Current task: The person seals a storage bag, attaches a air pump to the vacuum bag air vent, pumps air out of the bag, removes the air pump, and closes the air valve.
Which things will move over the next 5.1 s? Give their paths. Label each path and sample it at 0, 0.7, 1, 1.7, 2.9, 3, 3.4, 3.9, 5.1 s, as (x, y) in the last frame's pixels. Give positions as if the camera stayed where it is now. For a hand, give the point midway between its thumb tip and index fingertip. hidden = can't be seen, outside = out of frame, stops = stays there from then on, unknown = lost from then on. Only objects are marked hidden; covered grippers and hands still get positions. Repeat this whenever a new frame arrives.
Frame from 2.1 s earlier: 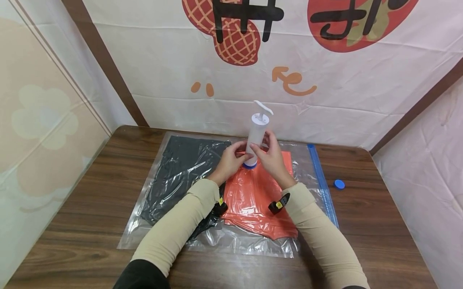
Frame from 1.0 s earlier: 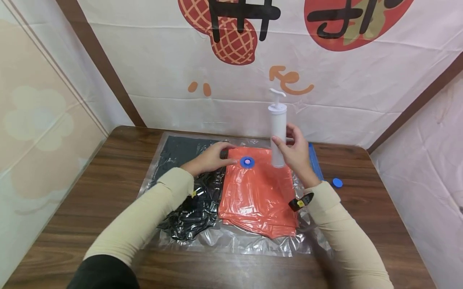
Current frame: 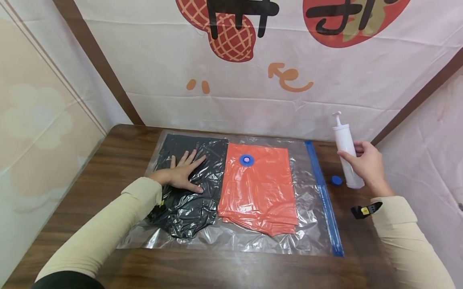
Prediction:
white hand air pump: (349, 156) (369, 172) (370, 173) stops
right hand: (337, 147) (356, 166) (356, 170) (357, 169) (358, 171) (358, 169) (357, 152) (327, 171) (322, 176)

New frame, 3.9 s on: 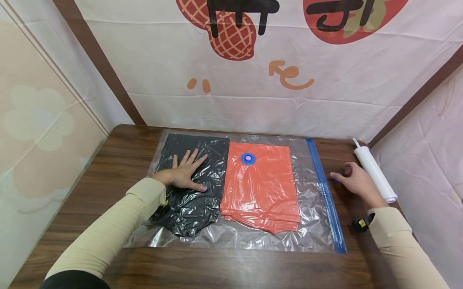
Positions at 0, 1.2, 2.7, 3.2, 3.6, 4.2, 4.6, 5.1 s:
blue valve cap: hidden (337, 174) (276, 151) (254, 157) (250, 157) stops
right hand: (329, 168) (324, 174) (264, 152) (243, 156) (239, 157) (236, 157) (238, 154) (239, 153)

